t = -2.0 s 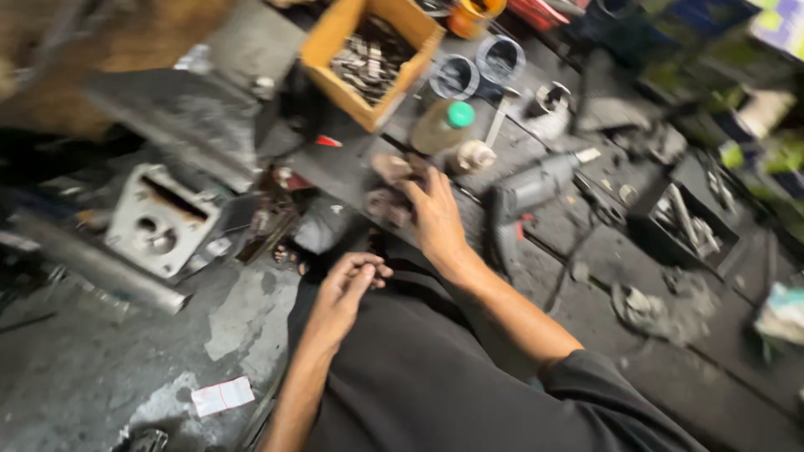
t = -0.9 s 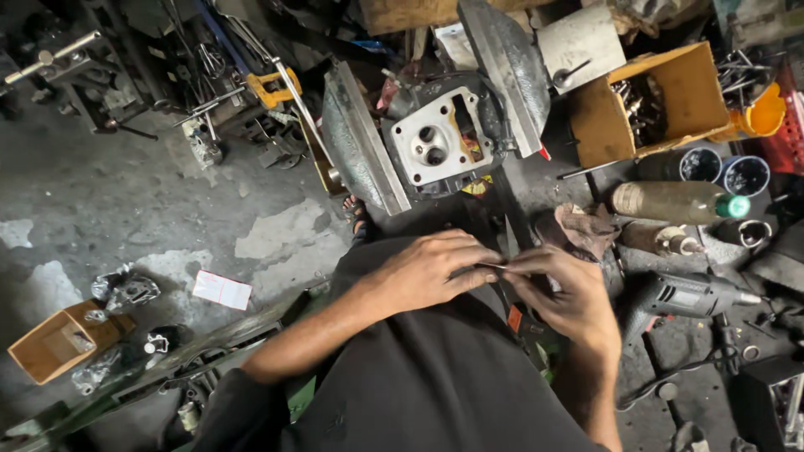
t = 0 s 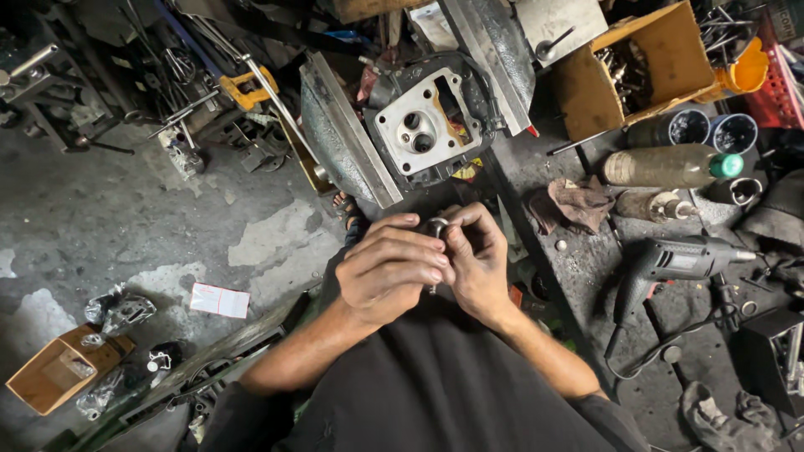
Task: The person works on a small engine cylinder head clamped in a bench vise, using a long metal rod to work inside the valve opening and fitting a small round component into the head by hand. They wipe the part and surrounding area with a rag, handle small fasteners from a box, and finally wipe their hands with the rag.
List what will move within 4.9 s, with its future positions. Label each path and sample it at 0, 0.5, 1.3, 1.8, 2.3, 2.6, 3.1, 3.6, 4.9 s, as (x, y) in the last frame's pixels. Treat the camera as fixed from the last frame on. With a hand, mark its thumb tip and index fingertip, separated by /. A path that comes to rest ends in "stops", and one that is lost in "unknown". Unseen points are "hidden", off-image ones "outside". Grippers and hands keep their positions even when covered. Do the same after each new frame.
metal engine valve: (436, 234) (459, 254) (463, 135) (439, 119) (422, 137) hidden hidden hidden (412, 122)
steel vise handle rod: (281, 110) (281, 110) (281, 110) (281, 110) (282, 113) (289, 113) (276, 91) hidden hidden
left hand: (440, 265)/(437, 269) (425, 283)/(446, 292) (378, 249)/(366, 256) (331, 210)/(311, 204) (283, 129)/(278, 121) (275, 92)/(279, 80) (367, 57)/(390, 74) (395, 85)/(405, 84) (333, 38)/(363, 61)
right hand: (449, 227)/(451, 232) (470, 287)/(467, 260) (451, 141)/(471, 149) (436, 123)/(449, 135) (430, 160)/(432, 148) (423, 161)/(429, 144) (428, 165)/(429, 148) (416, 166)/(423, 150) (450, 167)/(453, 157)

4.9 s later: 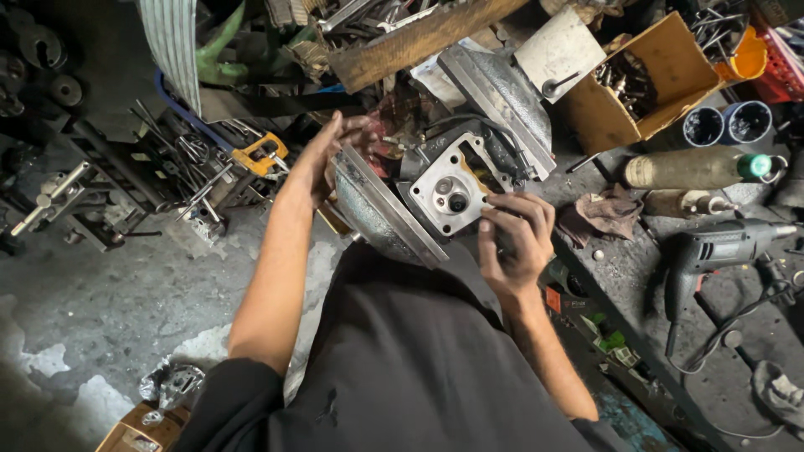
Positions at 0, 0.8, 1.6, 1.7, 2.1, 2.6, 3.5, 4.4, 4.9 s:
small engine cylinder head: (457, 186) (457, 186) (457, 186) (457, 186) (457, 186) (457, 186) (453, 154) (526, 245) (534, 287)
steel vise handle rod: hidden (335, 222) (385, 250) (384, 248) (386, 250) (381, 243) (312, 191) hidden hidden
left hand: (345, 113)/(373, 122) (335, 178)/(331, 176) (375, 235)/(400, 235) (379, 237)/(403, 233) (403, 261)/(392, 242) (401, 254)/(392, 239) (324, 165)/(306, 146) (429, 226)/(445, 226) (475, 288)/(473, 255)
right hand: (484, 216)/(487, 209) (497, 218)/(508, 194) (471, 228)/(488, 212) (461, 234)/(470, 204) (459, 230)/(444, 188) (485, 245)/(480, 225) (468, 167)/(450, 154) (540, 255)/(518, 225) (563, 262)/(523, 233)

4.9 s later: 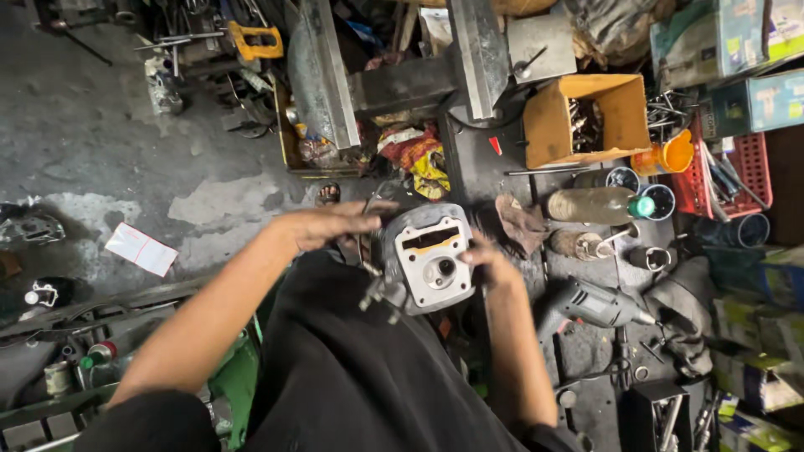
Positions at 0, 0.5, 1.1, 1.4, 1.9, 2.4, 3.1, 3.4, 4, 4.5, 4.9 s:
small engine cylinder head: (431, 260) (430, 250) (429, 193) (431, 164) (427, 159) (419, 110) (419, 92) (418, 101) (421, 104) stops
steel vise handle rod: hidden hidden hidden hidden hidden hidden hidden hidden (301, 137) (284, 49) (313, 167)
left hand: (377, 226)/(394, 210) (377, 257)/(379, 215) (398, 228)/(367, 171) (395, 219)/(365, 156) (386, 212)/(364, 163) (411, 188)/(416, 155) (399, 157)/(400, 119) (402, 161)/(381, 105) (296, 119)/(330, 134) outside (341, 251)/(350, 244)
right hand: (467, 258)/(449, 226) (514, 210)/(463, 198) (468, 225)/(444, 203) (475, 192)/(448, 177) (472, 174)/(455, 154) (469, 137)/(443, 133) (481, 169)/(433, 135) (454, 161)/(434, 139) (448, 155)/(425, 142) stops

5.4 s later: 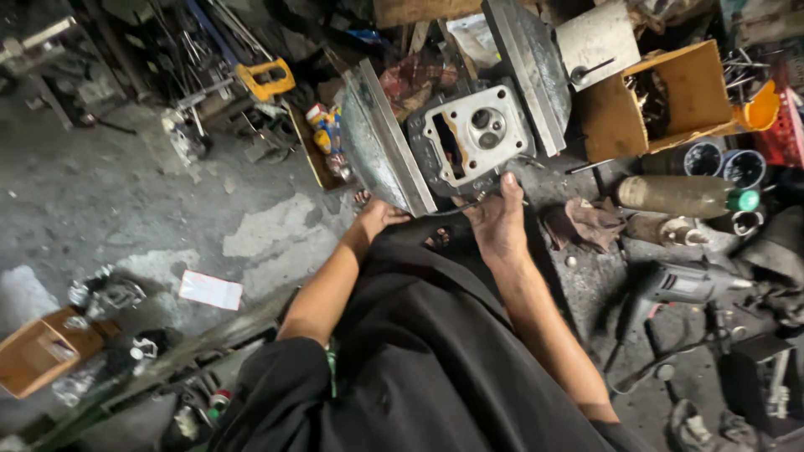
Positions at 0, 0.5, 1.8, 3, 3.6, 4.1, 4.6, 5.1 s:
metal engine valve: hidden hidden hidden hidden hidden (481, 283) (535, 268) (557, 251)
steel vise handle rod: (353, 183) (343, 168) hidden hidden hidden hidden hidden (321, 150)
left hand: (400, 170)/(416, 175) (307, 51)/(352, 40) (467, 196)/(462, 75) (454, 128)/(473, 100) outside (470, 265)/(479, 268) (498, 278)/(505, 264) (345, 152)/(376, 147)
right hand: (512, 175)/(475, 162) (502, 179)/(492, 165) (503, 194)/(500, 154) (509, 191)/(502, 142) (494, 200)/(505, 167) (567, 242)/(578, 235) (526, 257)/(506, 240) (563, 238)/(537, 227)

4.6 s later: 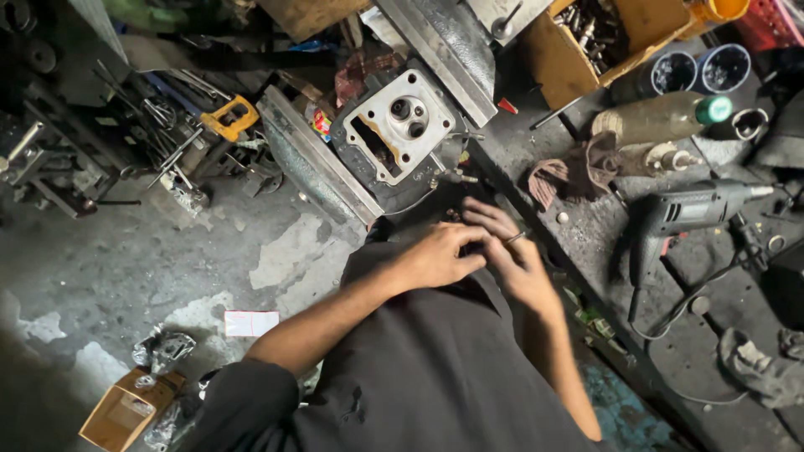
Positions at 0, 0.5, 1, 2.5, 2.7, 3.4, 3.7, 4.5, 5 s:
metal engine valve: (513, 239) (536, 213) (537, 229) (471, 245) (454, 250) (385, 275) (425, 277) (661, 290) (636, 245)
left hand: (483, 256)/(487, 240) (315, 169)/(344, 155) (249, 128)/(270, 99) (467, 252)/(467, 250) (419, 248)/(417, 241) (395, 286)/(396, 281) (433, 276)/(438, 275) (667, 275)/(683, 282) (620, 247)/(622, 260)
right hand: (499, 231)/(479, 217) (537, 199)/(510, 194) (533, 224)/(537, 208) (531, 289)/(533, 264) (582, 309)/(564, 285) (647, 106)/(648, 90) (693, 104)/(720, 73) (736, 259)/(650, 211) (660, 287)/(614, 186)

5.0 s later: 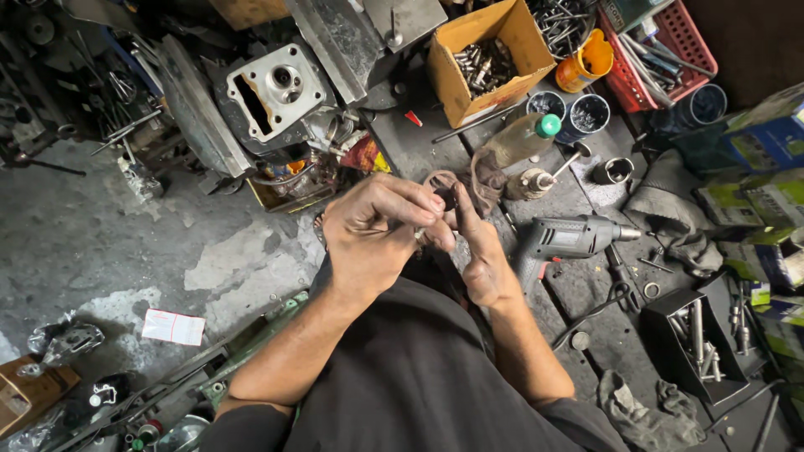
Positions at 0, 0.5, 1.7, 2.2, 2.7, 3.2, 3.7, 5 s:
metal engine valve: (437, 211) (405, 182) (360, 216) (341, 219) (233, 259) (160, 327) (167, 281) (203, 175)
left hand: (428, 214)/(420, 221) (417, 194)/(383, 183) (371, 212)/(359, 202) (355, 228)/(343, 217) (245, 266)/(233, 260) (165, 332)/(147, 331) (177, 283)/(156, 285) (218, 156)/(202, 151)
right hand: (476, 269)/(461, 181) (424, 250)/(442, 176) (549, 119)/(550, 97) unknown

